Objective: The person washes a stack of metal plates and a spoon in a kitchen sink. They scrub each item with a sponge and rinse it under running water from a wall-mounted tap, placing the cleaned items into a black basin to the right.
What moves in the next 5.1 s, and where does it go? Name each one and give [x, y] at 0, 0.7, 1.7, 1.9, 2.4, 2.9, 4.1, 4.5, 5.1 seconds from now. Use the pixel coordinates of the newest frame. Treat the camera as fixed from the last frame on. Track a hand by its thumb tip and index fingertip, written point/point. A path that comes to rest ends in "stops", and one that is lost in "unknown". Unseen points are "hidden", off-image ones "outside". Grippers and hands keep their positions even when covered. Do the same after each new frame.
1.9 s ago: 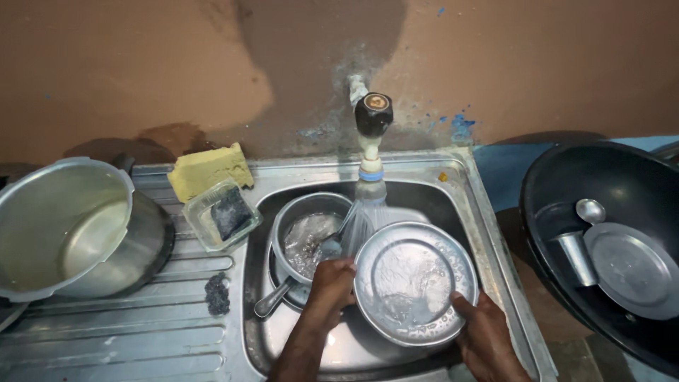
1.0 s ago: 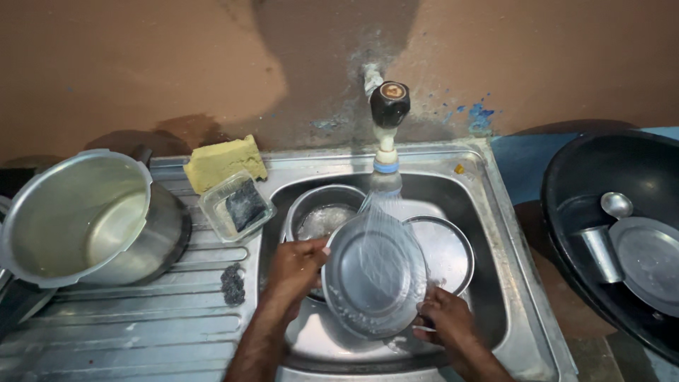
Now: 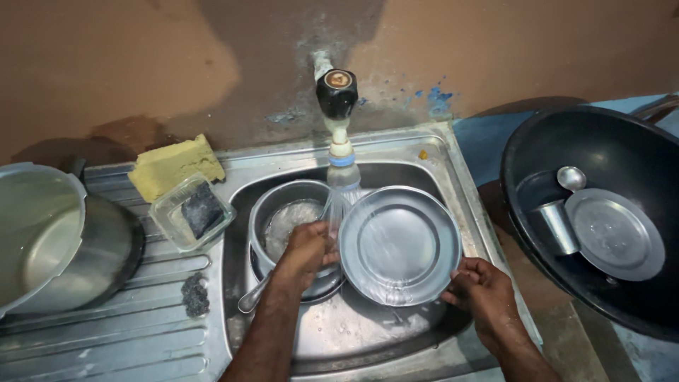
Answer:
round steel plate with wide rim: [399, 246] [331, 272] [316, 312] [338, 282] [366, 264] [370, 255] [356, 257] [370, 255] [433, 237]
left hand: [334, 239]/[345, 226] [291, 246]/[285, 234] [283, 339]/[295, 324] [305, 304]/[316, 300] [339, 207]/[336, 198] [335, 197]/[336, 199] [337, 129]/[293, 113] [362, 82]/[349, 68] [365, 259]/[371, 256]
right hand: [454, 271]/[452, 268] [390, 290]/[387, 280] [338, 203]/[346, 211] [392, 237]/[378, 263] [404, 255]/[392, 256] [411, 260]/[396, 257] [391, 262]/[384, 255] [403, 265]/[398, 259] [471, 249]/[478, 231]

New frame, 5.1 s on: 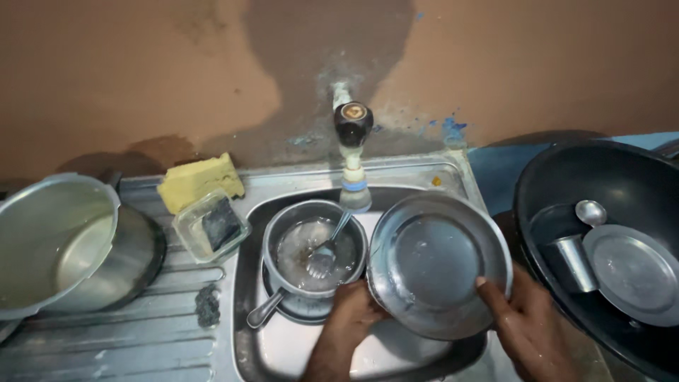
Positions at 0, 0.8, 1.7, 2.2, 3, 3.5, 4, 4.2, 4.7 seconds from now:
round steel plate with wide rim: [438, 265] [517, 266] [644, 274] [607, 264] stops
slotted steel serving spoon: [326, 253] [338, 232] [335, 230] [346, 232] [311, 230] [366, 272] [367, 264] [366, 262] [361, 260]
black tap knob: [353, 122] [353, 122] [353, 122] [353, 122] [353, 122] [353, 122] [366, 116] stops
left hand: [373, 282]/[380, 279] [345, 255]/[339, 246] [333, 244]/[332, 228] [341, 235]/[343, 229] [311, 224]/[304, 224] [347, 283]/[331, 275] [385, 127]/[378, 96] [382, 132]/[372, 115] [380, 121]/[365, 125]
right hand: [480, 279]/[487, 261] [571, 299]/[570, 294] outside [665, 299]/[670, 293] [539, 269]/[549, 263] [384, 263]/[374, 262] [362, 261]/[355, 253] [359, 250]/[350, 251] [354, 252]/[350, 255]

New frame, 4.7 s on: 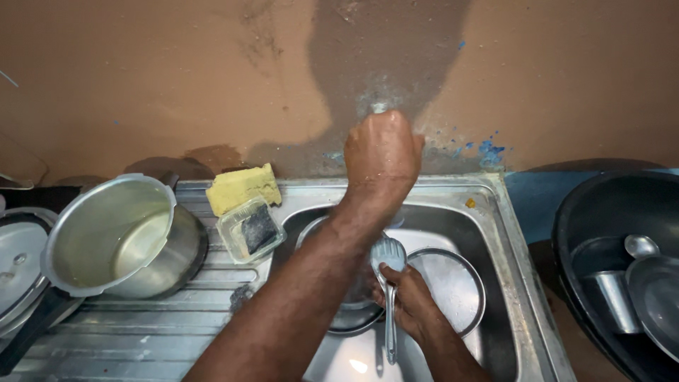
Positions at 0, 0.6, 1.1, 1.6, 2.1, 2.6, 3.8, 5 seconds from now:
slotted steel serving spoon: [389, 276] [390, 251] [400, 285] [394, 308] [333, 298] [322, 314] [350, 309] [349, 273]
dark scouring pad: [259, 228] [259, 228] [259, 228] [259, 228] [259, 228] [259, 228] [343, 278] [350, 292]
left hand: [418, 141]/[403, 144] [431, 144]/[398, 137] [413, 149]/[378, 119] [403, 336]/[395, 343] [313, 332]/[321, 321] [310, 343]/[317, 339] [341, 326]/[353, 324] [345, 318]/[352, 306]
right hand: [383, 266]/[379, 270] [380, 254]/[370, 258] [410, 265]/[397, 263] [404, 304]/[398, 308] [319, 243]/[324, 237] [265, 230]/[277, 212] [363, 311]/[338, 278] [368, 305]/[341, 276]

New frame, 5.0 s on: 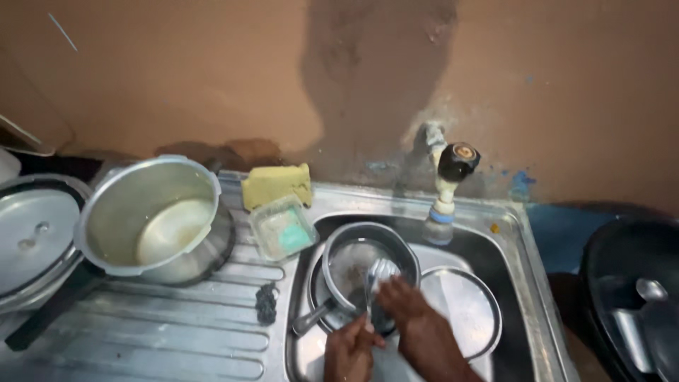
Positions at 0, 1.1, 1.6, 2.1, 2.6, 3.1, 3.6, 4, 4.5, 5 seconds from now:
slotted steel serving spoon: [376, 283] [359, 305] [370, 298] [389, 271] [377, 285] [369, 281] [381, 277] [377, 294] [362, 272] [359, 259]
dark scouring pad: [386, 302] [356, 286] [374, 268] [374, 285] [387, 283] [392, 264] [415, 271] [404, 276] [409, 286] [389, 305]
left hand: [370, 327]/[375, 317] [352, 316]/[370, 319] [361, 310]/[361, 349] [373, 314]/[366, 347] [367, 307]/[367, 347] [358, 295]/[362, 336] [371, 300]/[383, 342] [348, 256]/[365, 246] [339, 228]/[359, 217] [324, 219]/[350, 211]
right hand: [404, 317]/[380, 285] [373, 316]/[352, 286] [391, 307]/[369, 272] [389, 321]/[368, 282] [418, 315]/[385, 288] [416, 307]/[394, 278] [388, 276]/[396, 273] [380, 280]/[383, 271] [399, 297]/[407, 270] [404, 325]/[384, 294]

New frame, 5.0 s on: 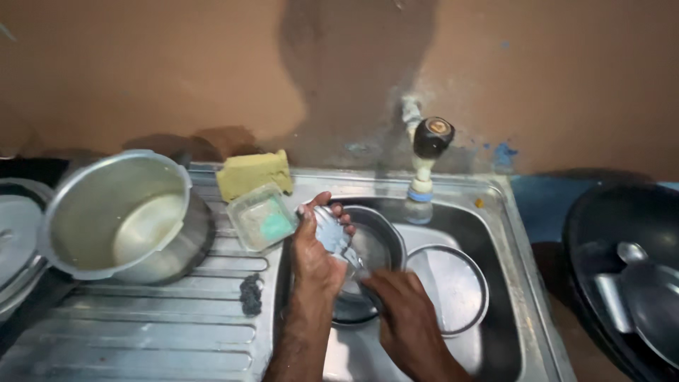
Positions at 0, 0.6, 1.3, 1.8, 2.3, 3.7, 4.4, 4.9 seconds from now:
slotted steel serving spoon: [339, 244] [342, 246] [351, 261] [332, 237] [335, 255] [258, 312] [421, 289] [413, 281]
dark scouring pad: [371, 289] [379, 290] [396, 309] [338, 251] [340, 279] [279, 216] [265, 215] [265, 215]
left hand: [301, 206]/[327, 196] [301, 211]/[326, 206] [300, 220]/[342, 210] [307, 225]/[339, 207] [301, 235]/[340, 220] [210, 261]/[243, 257] [458, 156]/[460, 105] [460, 145]/[433, 104]
right hand: [388, 307]/[365, 278] [389, 309]/[375, 276] [380, 306]/[379, 297] [340, 280]/[329, 242] [354, 296]/[330, 261] [299, 219]/[302, 205] [420, 282]/[417, 275] [411, 272]/[402, 264]

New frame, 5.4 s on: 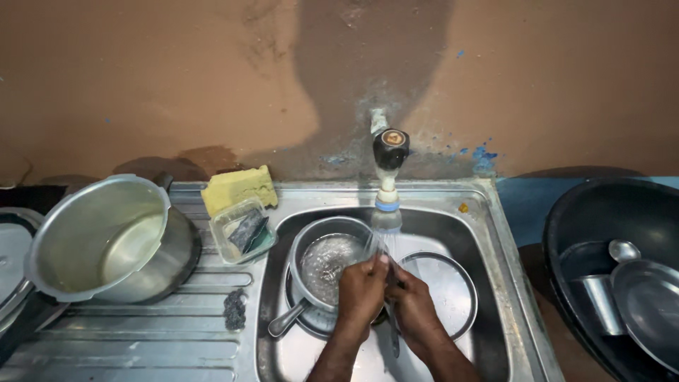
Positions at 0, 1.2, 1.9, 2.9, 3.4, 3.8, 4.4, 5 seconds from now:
slotted steel serving spoon: [386, 278] [411, 291] [383, 271] [351, 274] [414, 290] [382, 266] [413, 253] [450, 250]
black tap knob: [390, 149] [390, 149] [390, 149] [390, 149] [390, 149] [386, 145] [393, 129] [390, 147]
left hand: [384, 262]/[392, 267] [396, 223]/[404, 225] [356, 223]/[383, 227] [319, 236]/[348, 237] [396, 236]/[396, 232] [409, 129]/[376, 113] [415, 115]/[416, 126] [434, 267]/[433, 249]
right hand: [385, 292]/[376, 261] [433, 315]/[419, 310] [435, 296]/[411, 298] [367, 258]/[354, 273] [407, 287]/[400, 293] [390, 251]/[375, 244] [412, 245]/[397, 246] [459, 260]/[452, 265]

